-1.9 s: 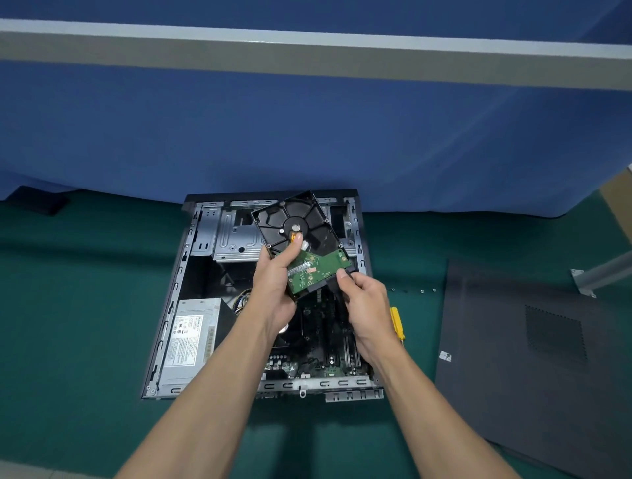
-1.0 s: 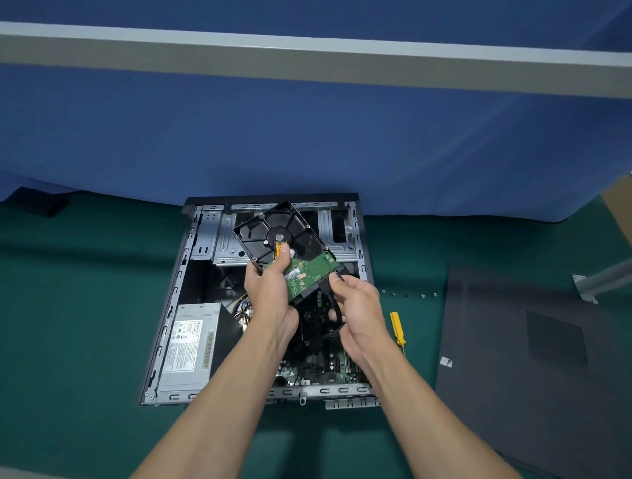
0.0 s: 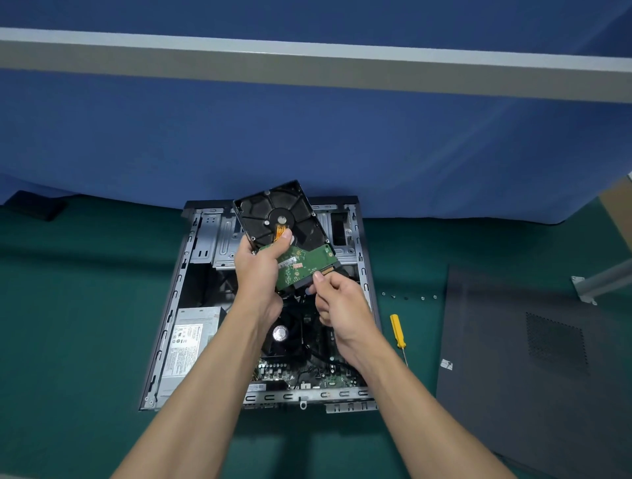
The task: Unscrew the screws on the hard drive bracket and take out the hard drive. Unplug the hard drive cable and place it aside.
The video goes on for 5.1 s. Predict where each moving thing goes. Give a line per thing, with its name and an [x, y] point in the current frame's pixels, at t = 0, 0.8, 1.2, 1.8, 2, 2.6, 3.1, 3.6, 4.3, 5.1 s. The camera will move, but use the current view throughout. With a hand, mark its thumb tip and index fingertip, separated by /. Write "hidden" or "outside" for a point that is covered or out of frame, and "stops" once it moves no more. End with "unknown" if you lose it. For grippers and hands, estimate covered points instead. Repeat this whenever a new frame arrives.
hard drive with green circuit board: [287, 237] [289, 237] [417, 256] [479, 315] [478, 314] [479, 320] stops
black SATA data cable: [312, 284] hidden hidden hidden hidden [316, 318] [299, 347] [323, 333] [327, 316] [327, 327]
black SATA power cable with multiple connectors: hidden hidden hidden hidden hidden [348, 294] [331, 306] hidden hidden hidden
left hand: [295, 234]/[281, 230] [298, 230]/[286, 233] [366, 218]/[407, 257] [396, 294]/[380, 259] [394, 294]/[381, 259] [305, 274]/[290, 243] [288, 279]/[288, 248] [282, 275]/[287, 251] stops
right hand: [316, 271]/[310, 292] [341, 271]/[352, 254] [390, 265]/[427, 259] [449, 321]/[511, 314] [449, 323]/[508, 314] [365, 284]/[360, 279] [321, 371]/[327, 381] [339, 328]/[334, 337] [339, 302]/[336, 300] [335, 299]/[336, 305]

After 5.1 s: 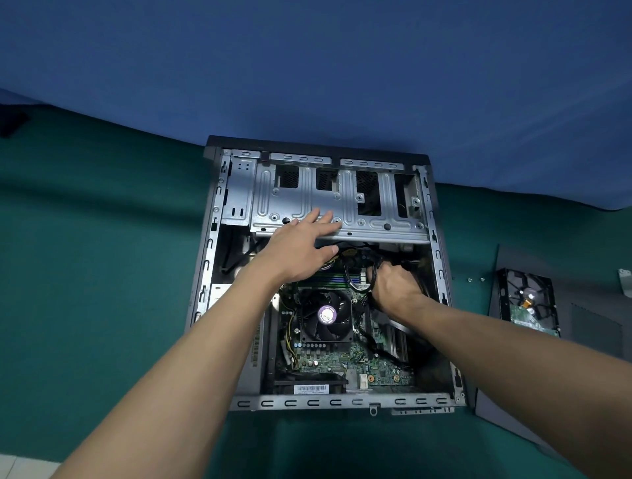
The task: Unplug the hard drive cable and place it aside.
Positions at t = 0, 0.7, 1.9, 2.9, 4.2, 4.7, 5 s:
black SATA data cable: [380, 311] [377, 280] [557, 277] [522, 265] stops
left hand: [337, 245]/[342, 216] [337, 244]/[343, 216] [402, 263]/[396, 224] [293, 267]/[297, 222] [288, 282]/[278, 300] [282, 287]/[277, 302] [281, 289]/[276, 304]
right hand: [385, 277]/[383, 283] [381, 292]/[378, 292] [584, 321]/[598, 331] [352, 285]/[349, 266] [331, 251]/[328, 249] [339, 258]/[330, 241] [337, 260]/[330, 239]

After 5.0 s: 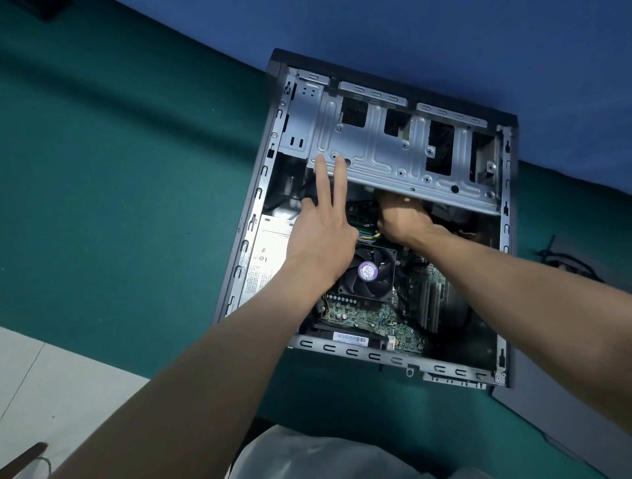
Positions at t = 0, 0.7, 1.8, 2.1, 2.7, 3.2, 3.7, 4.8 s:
black SATA power cable with multiple connectors: hidden hidden [575, 312] [450, 308] [512, 231] outside [626, 353] [600, 346]
left hand: [326, 235]/[321, 248] [327, 234]/[322, 248] [463, 303]/[465, 249] [455, 317]/[465, 326] [541, 142]/[587, 200] outside outside [513, 301]/[505, 292]
right hand: [382, 218]/[378, 195] [388, 221]/[382, 204] outside [491, 335]/[491, 312] [508, 274]/[492, 281] outside outside [507, 309]/[501, 293]

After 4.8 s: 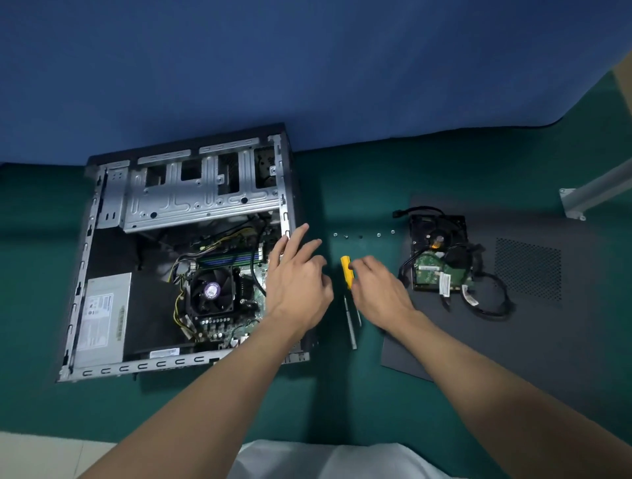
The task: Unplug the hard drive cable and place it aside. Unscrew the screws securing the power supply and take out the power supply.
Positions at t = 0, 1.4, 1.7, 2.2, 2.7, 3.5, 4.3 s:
yellow-handled screwdriver: [350, 281] [156, 360] [107, 415] [122, 439] [127, 440] [110, 443] [120, 428]
left hand: [322, 273]/[325, 267] [139, 368]/[149, 355] [96, 363]/[121, 377] [101, 366]/[131, 380] [107, 363]/[134, 383] [106, 364]/[126, 383] [128, 393]/[135, 385]
right hand: [357, 279]/[354, 266] [157, 387]/[171, 370] [91, 453]/[106, 423] [109, 457]/[106, 453] [115, 436]/[104, 454] [107, 434]/[82, 460] [106, 418]/[97, 447]

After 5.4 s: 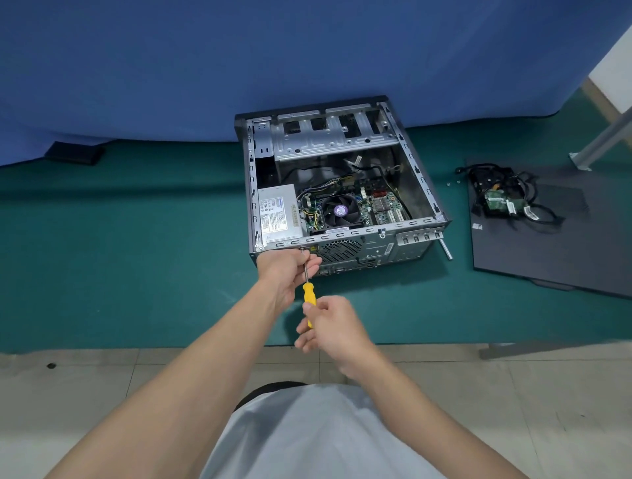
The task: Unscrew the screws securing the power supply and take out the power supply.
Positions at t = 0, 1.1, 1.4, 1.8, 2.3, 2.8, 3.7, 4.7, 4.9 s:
yellow-handled screwdriver: [308, 288] [307, 287] [309, 287] [310, 288] [309, 289] [306, 289] [309, 289] [322, 291] [358, 288]
small silver screw: [303, 251] [303, 250] [303, 251] [303, 251] [303, 252] [302, 251] [303, 252] [305, 254] [335, 250]
right hand: [306, 304]/[304, 317] [306, 303]/[294, 306] [305, 306]/[313, 309] [308, 308]/[309, 315] [305, 311]/[306, 315] [302, 310]/[300, 311] [305, 298]/[295, 301] [321, 307]/[322, 301] [348, 297]/[355, 302]

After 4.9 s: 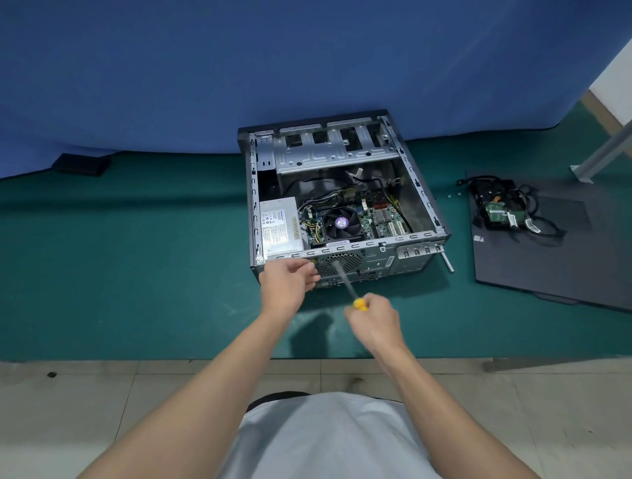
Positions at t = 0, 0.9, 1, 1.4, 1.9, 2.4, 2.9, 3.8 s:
yellow-handled screwdriver: [358, 301] [468, 214] [454, 209] [425, 199] [445, 196] [390, 217] [282, 317] [273, 310]
small silver screw: [336, 264] [454, 180] [436, 180] [413, 184] [419, 192] hidden hidden hidden
left hand: [308, 266]/[311, 267] [373, 216]/[356, 233] [376, 219]/[359, 235] [368, 223]/[354, 243] [366, 224]/[356, 241] [305, 234]/[304, 224] [238, 267]/[270, 281] [250, 257]/[276, 274]
right hand: [348, 310]/[355, 316] [455, 218]/[454, 223] [443, 214]/[444, 217] [420, 201]/[422, 206] [435, 198]/[438, 200] [379, 217]/[378, 227] [281, 310]/[270, 318] [274, 307]/[266, 310]

